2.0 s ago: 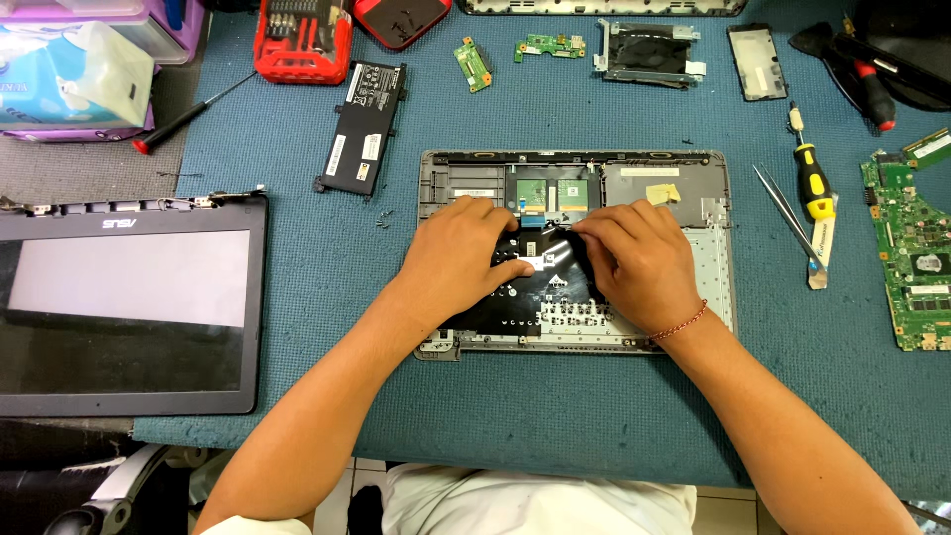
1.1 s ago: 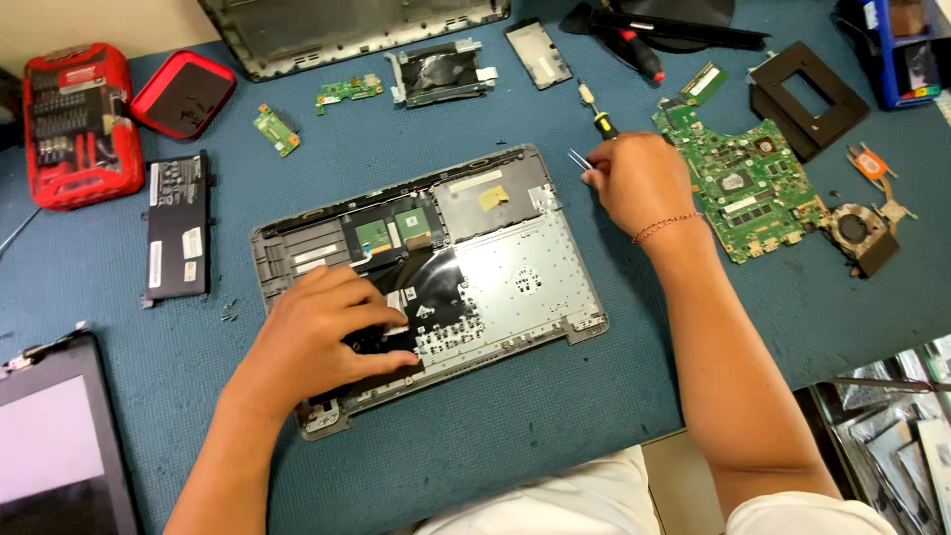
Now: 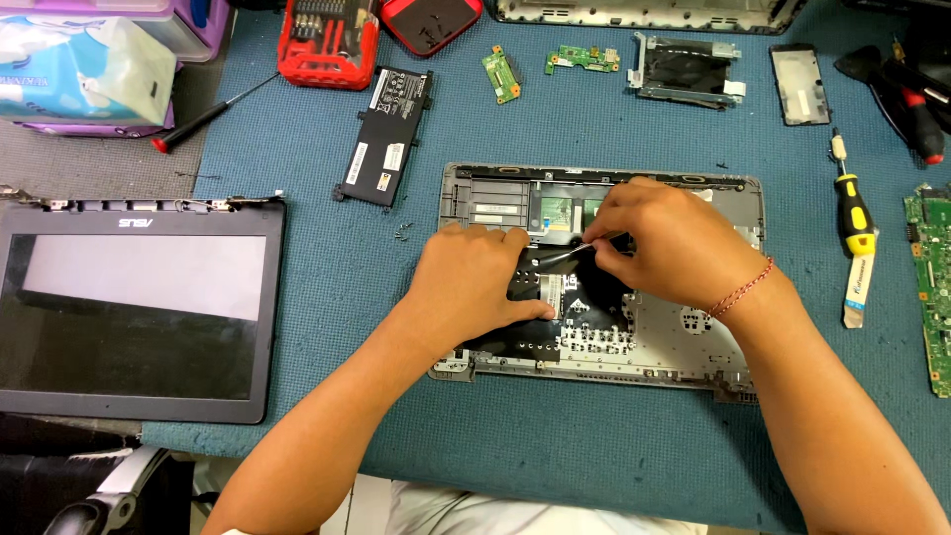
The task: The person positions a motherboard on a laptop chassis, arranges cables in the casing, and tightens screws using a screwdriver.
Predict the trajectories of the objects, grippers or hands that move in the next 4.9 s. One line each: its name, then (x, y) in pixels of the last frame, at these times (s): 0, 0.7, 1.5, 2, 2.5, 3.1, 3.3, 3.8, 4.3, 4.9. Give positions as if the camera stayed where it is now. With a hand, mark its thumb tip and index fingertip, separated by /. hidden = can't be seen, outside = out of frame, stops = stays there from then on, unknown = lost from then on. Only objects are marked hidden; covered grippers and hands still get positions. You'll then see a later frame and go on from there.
metal tweezers: (574, 250) (598, 217) (626, 214) (635, 201) (634, 203) (652, 201) (633, 205) (750, 188) (654, 237) (793, 258)
yellow and black screwdriver: (850, 204) (850, 204) (850, 204) (850, 204) (850, 204) (850, 204) (850, 204) (850, 204) (850, 204) (897, 197)
left hand: (545, 314)/(516, 250) (563, 298)/(533, 234) (564, 280)/(581, 232) (560, 268)/(551, 205) (519, 254)/(514, 225) (510, 247)/(510, 234) (513, 239)/(509, 234) (544, 261)/(565, 212) (582, 300)/(580, 203) (579, 278)/(571, 189)
right hand: (600, 248)/(603, 246) (595, 232)/(590, 219) (610, 237)/(612, 232) (602, 233)/(614, 223) (603, 228)/(623, 220) (617, 218)/(646, 209) (612, 222)/(622, 214) (740, 205)/(714, 188) (660, 266)/(631, 227) (850, 210)/(870, 193)

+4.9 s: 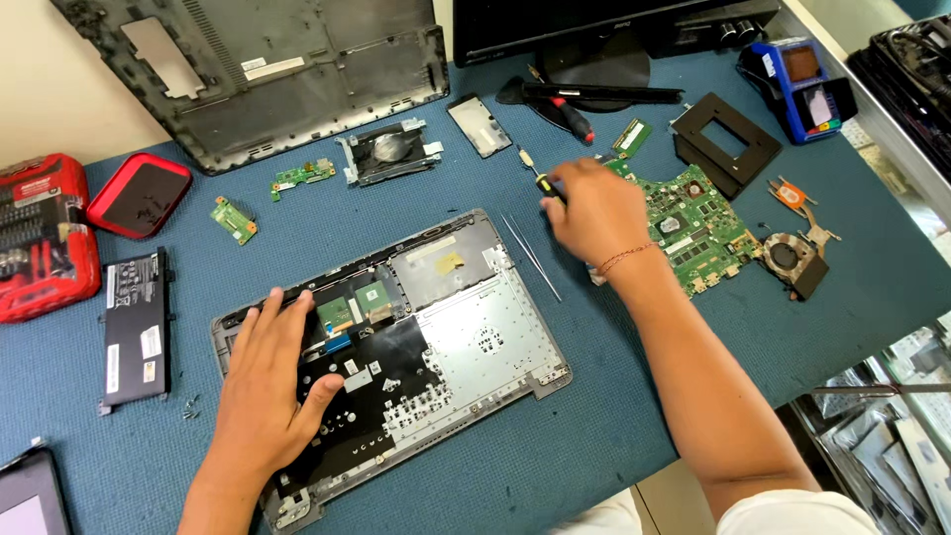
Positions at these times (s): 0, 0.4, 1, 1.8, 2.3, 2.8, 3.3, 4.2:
yellow and black screwdriver: (550, 187) (571, 160) (392, 349) (390, 341) (384, 346) (402, 315) (395, 227) (381, 268)
left hand: (339, 377)/(309, 299) (350, 369)/(309, 300) (307, 365)/(310, 361) (299, 336)/(283, 318) (308, 342)/(293, 319) (313, 359)/(285, 306) (395, 379)/(367, 324) (393, 381)/(364, 323)
right hand: (548, 201)/(554, 183) (575, 168)/(575, 162) (430, 339)/(408, 341) (431, 327)/(403, 338) (421, 331)/(395, 338) (428, 322)/(423, 292) (406, 223)/(401, 214) (386, 274)/(388, 256)

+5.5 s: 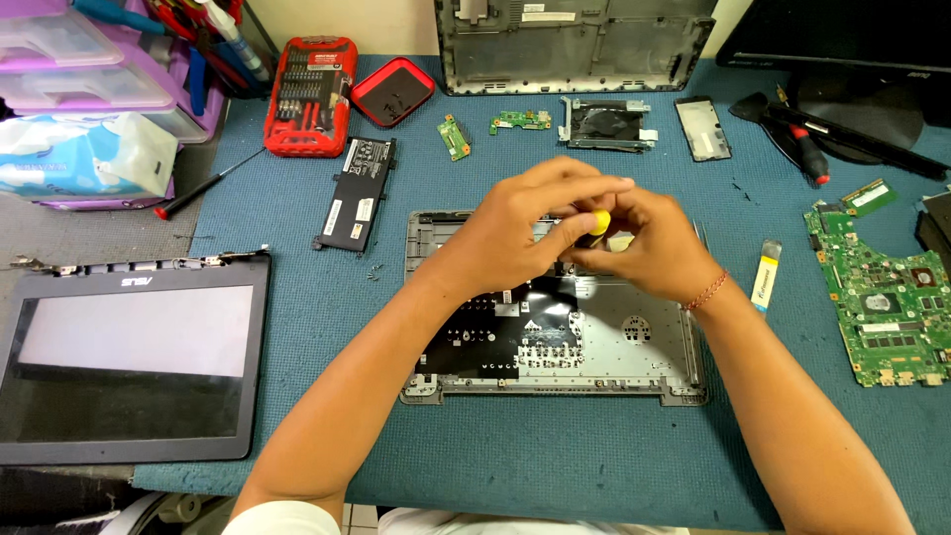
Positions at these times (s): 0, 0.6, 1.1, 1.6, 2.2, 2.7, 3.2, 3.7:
yellow and black screwdriver: (593, 230) (590, 226) (593, 234) (597, 235) (665, 172) (723, 149) (712, 196) (704, 189)
left hand: (598, 217)/(625, 188) (608, 233)/(615, 167) (617, 255)/(623, 182) (614, 242)/(620, 179) (550, 170)/(589, 164) (531, 226)/(537, 196) (514, 224)/(529, 199) (535, 224)/(537, 203)
right hand: (570, 259)/(587, 225) (563, 265)/(587, 226) (567, 262)/(583, 235) (565, 263)/(585, 239) (628, 196)/(642, 174) (714, 166)/(736, 151) (712, 211)/(705, 192) (722, 185)/(710, 191)

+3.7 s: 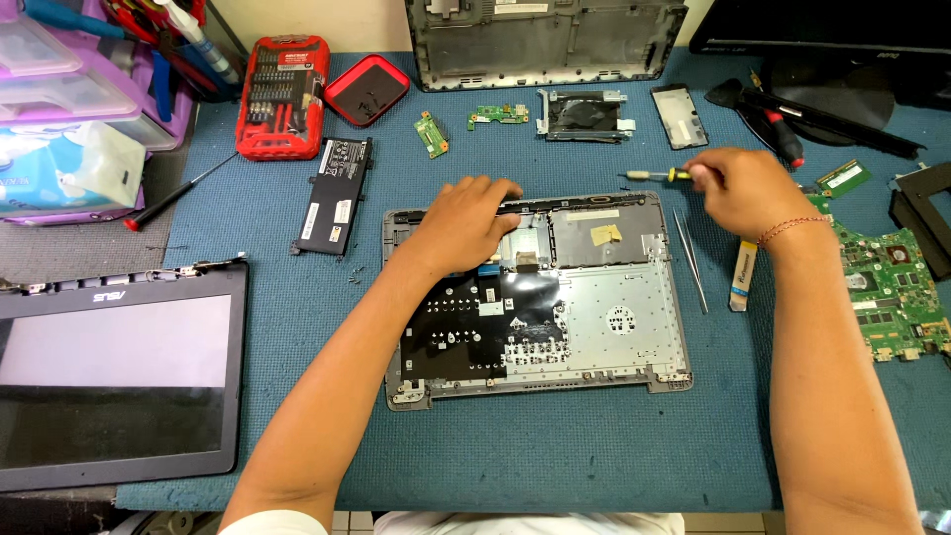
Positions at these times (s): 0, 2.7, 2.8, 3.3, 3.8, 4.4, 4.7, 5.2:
green motherboard: (886, 288) (904, 284) (893, 279) (866, 272) (561, 263) (513, 221) (518, 220) (510, 222)
left hand: (516, 218)/(517, 196) (556, 521)/(587, 507) (544, 378)/(541, 345) (431, 244)/(411, 200) (512, 332)/(520, 259) (479, 277)/(471, 236) (481, 280)/(466, 240) (472, 282)/(451, 246)
right hand: (700, 171)/(689, 177) (787, 278)/(860, 218) (789, 279)/(847, 223) (821, 257)/(869, 198) (522, 257)/(546, 175) (538, 115)/(553, 155) (819, 184)/(813, 177) (844, 231)/(836, 222)

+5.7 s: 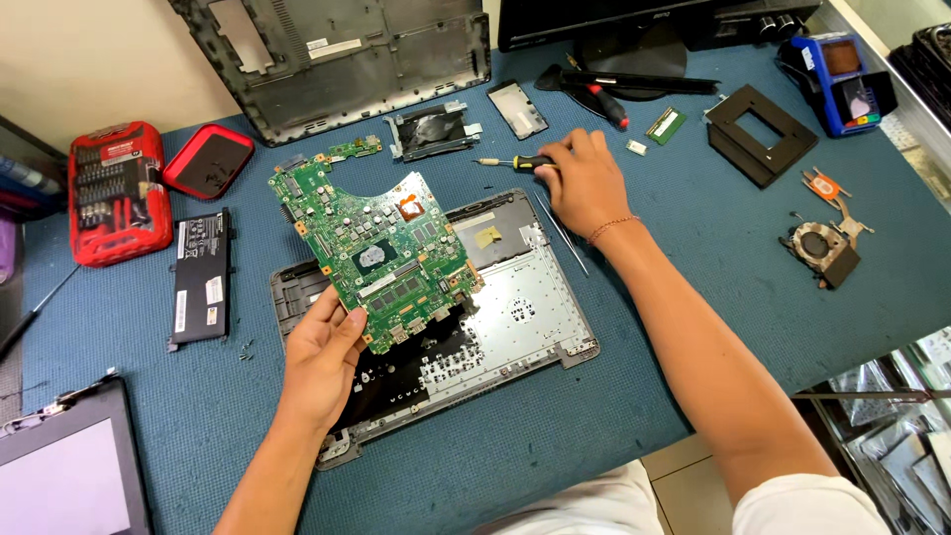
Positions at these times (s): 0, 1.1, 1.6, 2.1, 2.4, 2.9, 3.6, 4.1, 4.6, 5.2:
yellow and black screwdriver: (532, 163) (550, 184) (425, 267) (474, 197) (447, 280) (441, 323) (500, 326) (449, 319) (423, 300) (410, 307)
green motherboard: (380, 251) (393, 248) (395, 247) (407, 296) (373, 345) (394, 386) (454, 405) (392, 386) (375, 364) (359, 367)
left hand: (352, 322)/(344, 287) (369, 315)/(363, 277) (366, 316)/(358, 279) (338, 325)/(354, 285) (305, 331)/(332, 301) (336, 349)/(369, 334) (376, 333)/(371, 289) (312, 317)/(323, 287) (266, 326)/(279, 308) (272, 330)/(282, 316)
right hand: (540, 169)/(543, 156) (558, 202)/(545, 175) (440, 268)/(417, 254) (479, 209)/(493, 215) (436, 322)/(453, 291) (472, 355)/(452, 324) (514, 373)/(471, 327) (457, 366)/(420, 316) (435, 336)/(443, 318) (417, 342)/(427, 325)

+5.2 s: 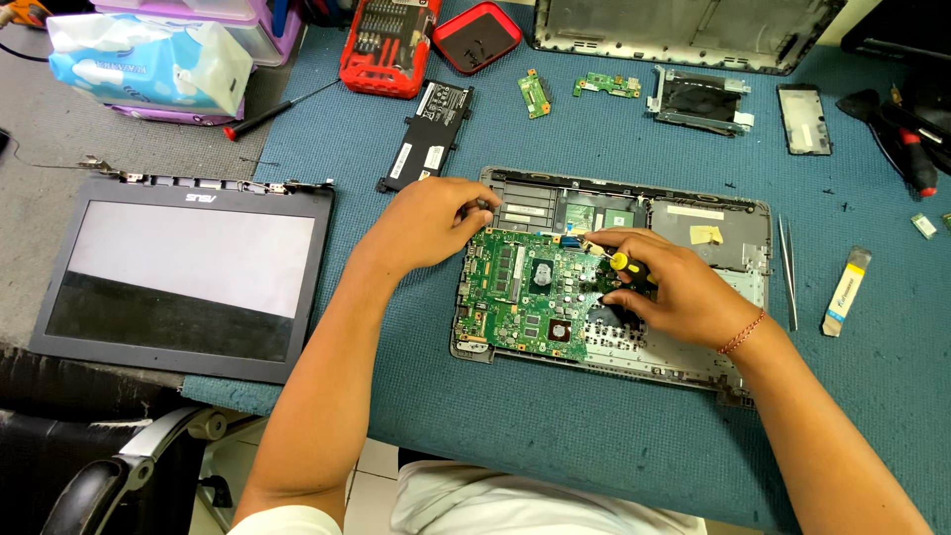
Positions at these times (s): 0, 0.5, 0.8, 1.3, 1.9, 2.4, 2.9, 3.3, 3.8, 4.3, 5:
yellow and black screwdriver: (623, 263) (633, 258) (639, 255) (668, 248) (684, 240) (666, 220) (610, 208) (606, 210) (603, 218) stops
green motherboard: (536, 290) (537, 290) (538, 289) (561, 291) (569, 293) (559, 297) stops
left hand: (484, 216)/(495, 209) (474, 208)/(488, 207) (500, 216)/(512, 204) (580, 299)/(576, 234) (582, 307)/(578, 228) (573, 245)/(577, 235) (569, 239)/(574, 235) (564, 236)/(569, 235) stops
right hand: (604, 298)/(627, 288) (612, 300)/(636, 282) (618, 297)/(641, 278) (640, 292)/(668, 268) (643, 285)/(665, 258) (638, 244)/(656, 246) (593, 243)/(607, 231) stops

